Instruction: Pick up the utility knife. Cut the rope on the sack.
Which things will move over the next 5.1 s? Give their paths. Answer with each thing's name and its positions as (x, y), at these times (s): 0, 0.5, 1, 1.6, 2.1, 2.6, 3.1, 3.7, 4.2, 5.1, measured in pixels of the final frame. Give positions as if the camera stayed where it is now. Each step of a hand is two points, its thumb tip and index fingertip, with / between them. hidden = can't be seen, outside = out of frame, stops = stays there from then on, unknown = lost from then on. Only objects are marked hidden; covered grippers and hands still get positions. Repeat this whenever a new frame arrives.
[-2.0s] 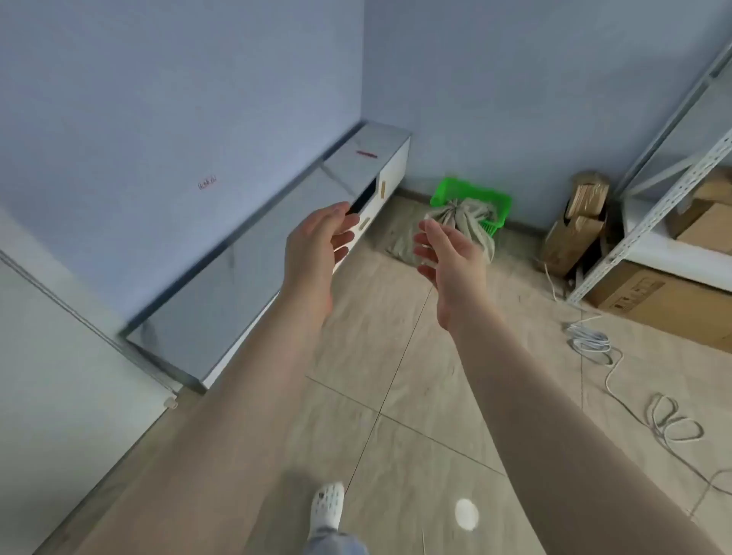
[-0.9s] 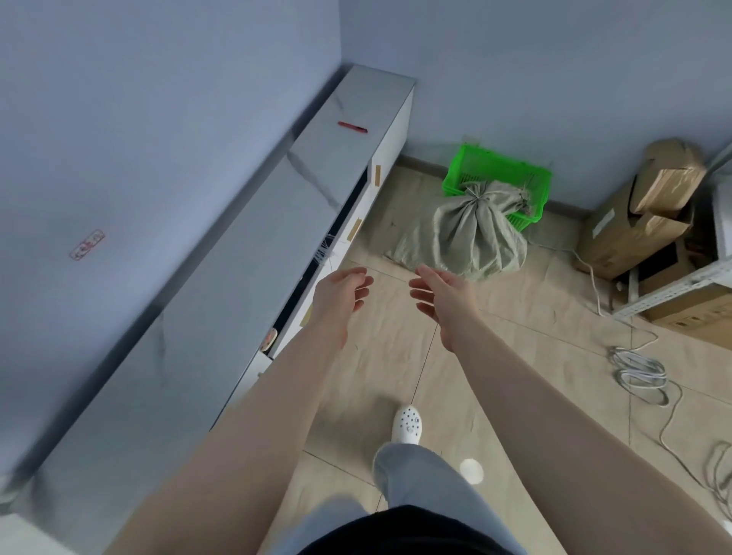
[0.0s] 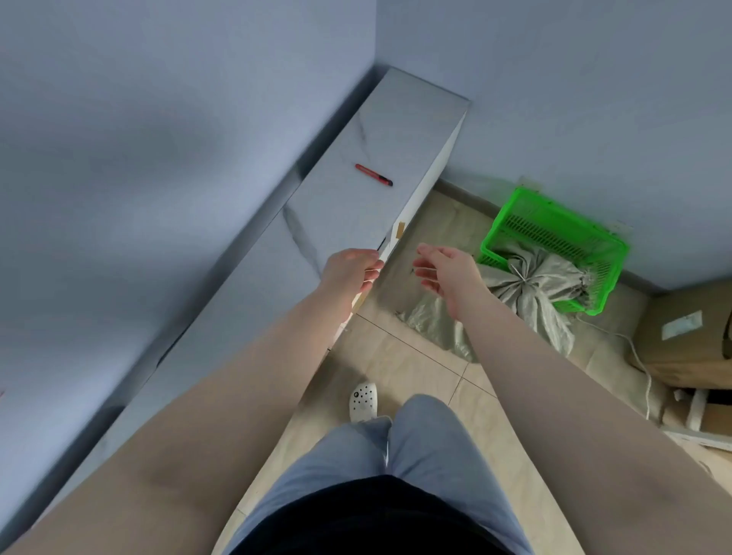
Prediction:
red utility knife: (374, 175) (374, 175) (373, 172) (361, 173) (368, 179) (442, 232) (580, 306) (572, 306) (564, 317) (594, 309)
gray-green woven sack: (520, 300) (520, 300) (520, 300) (520, 300) (520, 300) (520, 300) (520, 300) (520, 300) (510, 314) (528, 333)
white zip tie: hidden hidden hidden hidden (524, 281) (524, 281) (524, 281) (524, 281) (524, 281) (566, 300)
left hand: (371, 256)/(377, 254) (366, 168)/(369, 171) (365, 170)/(368, 173) (365, 167)/(368, 167) (362, 169)/(375, 175) (439, 222)/(450, 230) (581, 296)/(592, 305) (546, 282)/(529, 276) (521, 298)/(506, 296) (560, 311)/(555, 314)
right hand: (420, 247)/(417, 254) (393, 167)/(395, 176) (380, 174)/(387, 171) (367, 180)/(368, 179) (375, 183)/(374, 188) (446, 236)/(440, 249) (585, 307)/(577, 315) (575, 304)/(572, 309) (567, 316)/(562, 319) (594, 308)/(592, 313)

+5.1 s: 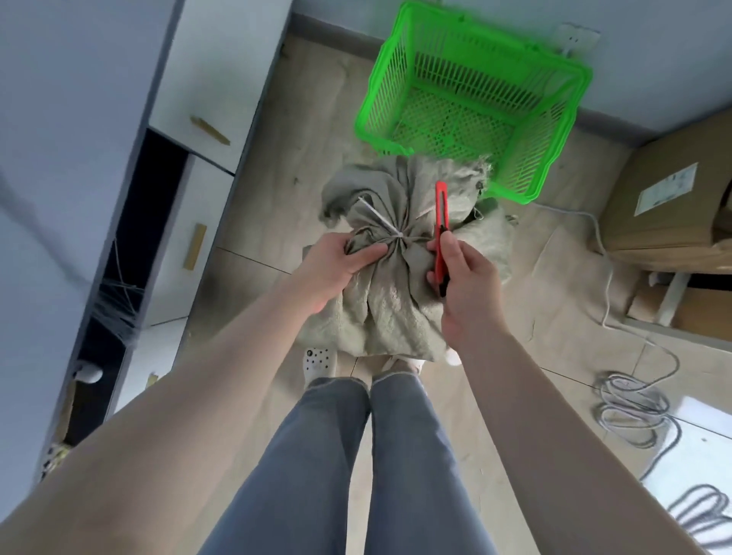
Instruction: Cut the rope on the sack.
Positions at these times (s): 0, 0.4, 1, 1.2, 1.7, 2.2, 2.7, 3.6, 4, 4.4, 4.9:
red utility knife: (441, 235) (410, 308) (350, 350) (350, 343) (369, 324) (380, 312) (368, 328) (371, 311) (387, 317) (375, 316) (366, 312)
gray-green woven sack: (397, 266) (359, 285) (347, 282) (350, 281) (357, 282) (364, 276) (354, 284) (358, 289) (355, 287) (354, 278) (360, 283)
white zip tie: (391, 228) (344, 269) (327, 266) (329, 259) (346, 267) (360, 247) (341, 264) (348, 262) (350, 270) (349, 258) (361, 257)
left hand: (387, 248)/(385, 253) (338, 285)/(342, 293) (321, 277)/(320, 296) (324, 274)/(318, 298) (340, 274)/(316, 312) (333, 269)/(346, 277) (329, 284)/(336, 298) (348, 278)/(341, 277) (337, 282)/(297, 201) (345, 271)/(320, 244) (342, 267)/(329, 251)
right hand: (442, 234)/(428, 249) (415, 320)/(391, 334) (357, 349)/(328, 361) (357, 341)/(326, 352) (376, 318)/(345, 330) (384, 312)/(357, 319) (379, 328)/(345, 342) (384, 316)/(359, 333) (398, 313)/(369, 331) (388, 314)/(358, 333) (376, 309)/(348, 329)

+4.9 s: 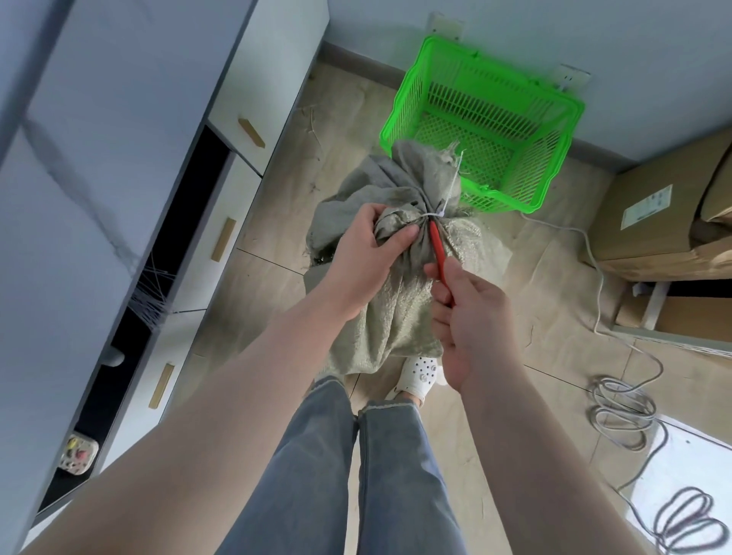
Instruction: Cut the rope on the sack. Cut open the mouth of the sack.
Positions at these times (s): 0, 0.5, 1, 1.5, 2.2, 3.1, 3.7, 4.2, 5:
red utility knife: (440, 259) (440, 260) (437, 250) (435, 254) (430, 244) (438, 262) (495, 196) (453, 228) (492, 208)
gray-green woven sack: (403, 261) (405, 257) (404, 256) (401, 256) (396, 251) (397, 249) (386, 277) (383, 264) (401, 244)
white zip tie: (443, 209) (441, 209) (442, 204) (434, 207) (422, 197) (439, 221) (452, 246) hidden hidden
left hand: (417, 224)/(400, 216) (411, 222)/(396, 215) (411, 217)/(398, 213) (405, 225)/(392, 220) (397, 218)/(379, 216) (408, 239)/(390, 245) (391, 268)/(379, 267) (385, 284)/(394, 268) (414, 299)/(420, 267)
right hand: (448, 257)/(426, 272) (447, 265)/(421, 279) (443, 256)/(420, 271) (442, 259)/(419, 276) (436, 252)/(414, 266) (443, 264)/(423, 277) (505, 201)/(480, 218) (404, 239)/(433, 242) (429, 201)/(459, 223)

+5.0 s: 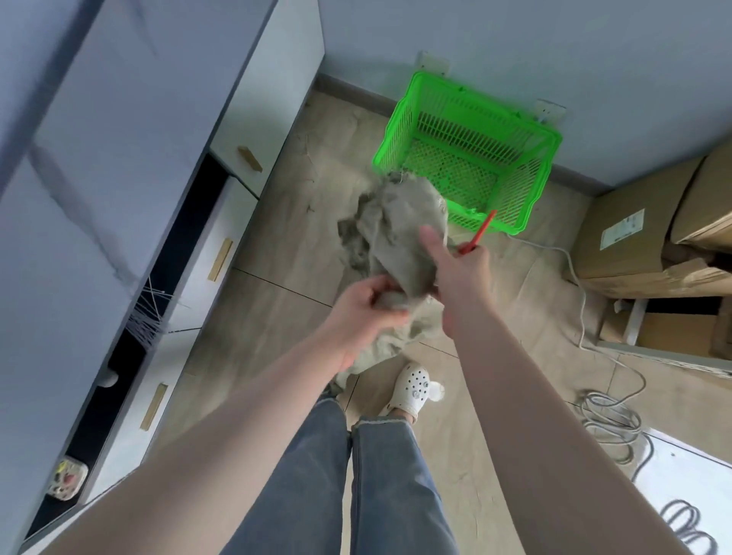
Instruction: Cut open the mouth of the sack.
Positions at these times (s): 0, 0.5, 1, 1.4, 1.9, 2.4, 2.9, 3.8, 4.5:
red utility knife: (477, 237) (445, 324) (476, 255) (459, 288) (453, 253) (473, 249) (504, 226) (473, 212) (484, 203)
gray-green woven sack: (395, 269) (389, 309) (404, 336) (373, 348) (380, 348) (387, 343) (395, 336) (397, 336) (393, 325)
left hand: (407, 321)/(413, 290) (388, 248)/(356, 276) (419, 376)/(420, 353) (401, 265)/(379, 247) (390, 294)/(394, 295) (411, 235)/(393, 237) (375, 233)/(389, 230) (446, 234)/(434, 234) (402, 203)/(412, 228)
right hand: (420, 230)/(447, 249) (402, 353)/(412, 339) (425, 273)/(461, 270) (407, 292)/(436, 304) (404, 266)/(432, 267) (409, 268)/(445, 263) (447, 227)/(481, 239) (441, 222)/(438, 231) (446, 200)/(457, 220)

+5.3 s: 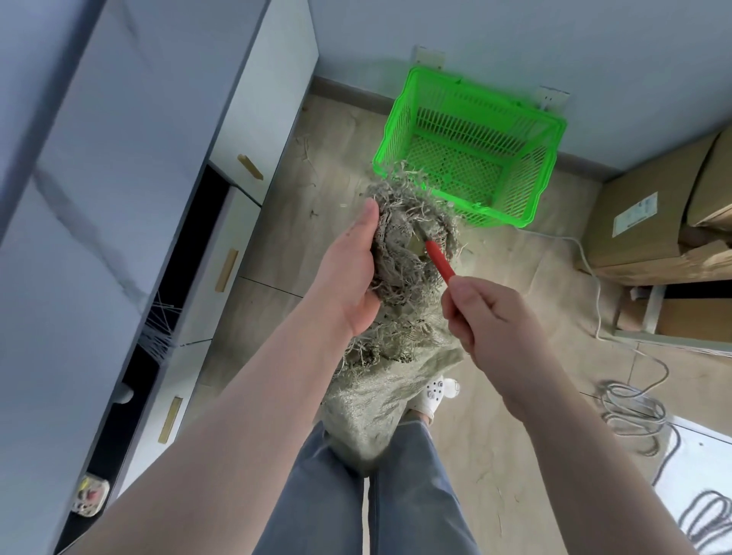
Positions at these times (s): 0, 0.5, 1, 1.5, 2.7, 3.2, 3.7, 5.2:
red utility knife: (443, 266) (442, 250) (477, 249) (486, 230) (512, 234) (503, 215) (502, 207) (523, 215)
gray-green woven sack: (398, 326) (401, 333) (404, 336) (408, 333) (401, 321) (405, 329) (407, 326) (408, 313)
left hand: (376, 203)/(408, 224) (391, 214)/(408, 224) (390, 214)/(413, 229) (449, 232)/(437, 261) (403, 197)/(396, 226) (384, 221)/(377, 248) (375, 215)/(375, 252) (433, 238)/(420, 228)
right hand: (452, 278)/(450, 322) (448, 257)/(442, 301) (481, 254)/(468, 290) (491, 227)/(483, 263) (456, 232)/(486, 245) (447, 235)/(481, 231) (456, 247)/(483, 231) (455, 217)/(494, 229)

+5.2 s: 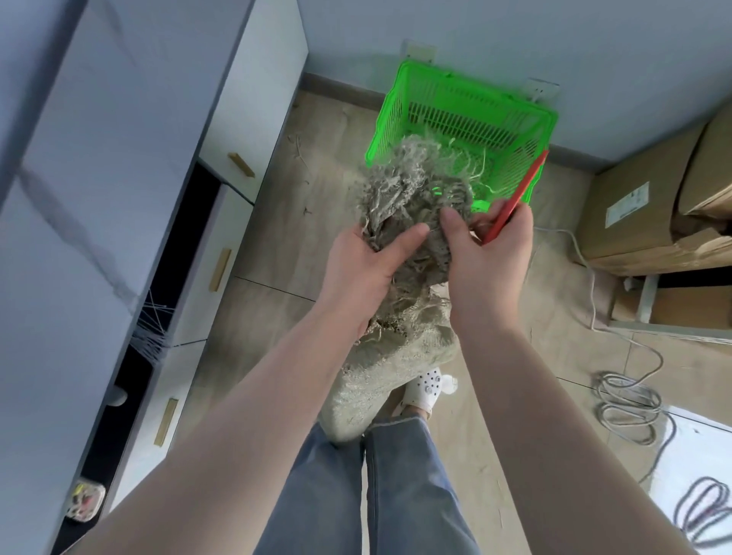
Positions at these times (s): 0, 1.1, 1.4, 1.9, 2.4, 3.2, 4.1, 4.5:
red utility knife: (514, 200) (519, 190) (525, 183) (533, 186) (447, 278) (430, 254) (422, 253) (518, 195)
gray-green woven sack: (400, 303) (398, 308) (397, 313) (397, 316) (395, 317) (393, 314) (392, 317) (382, 304)
left hand: (424, 227)/(412, 218) (400, 261)/(402, 214) (419, 249)/(410, 248) (407, 252)/(399, 230) (404, 247)/(392, 226) (398, 224)/(415, 229) (394, 232)/(401, 239) (323, 262)/(327, 250)
right hand: (446, 205)/(485, 215) (448, 199)/(490, 208) (453, 198)/(495, 205) (505, 183)/(504, 216) (460, 282)/(477, 331) (437, 256)/(431, 301) (429, 255)/(421, 287) (493, 212)/(485, 246)

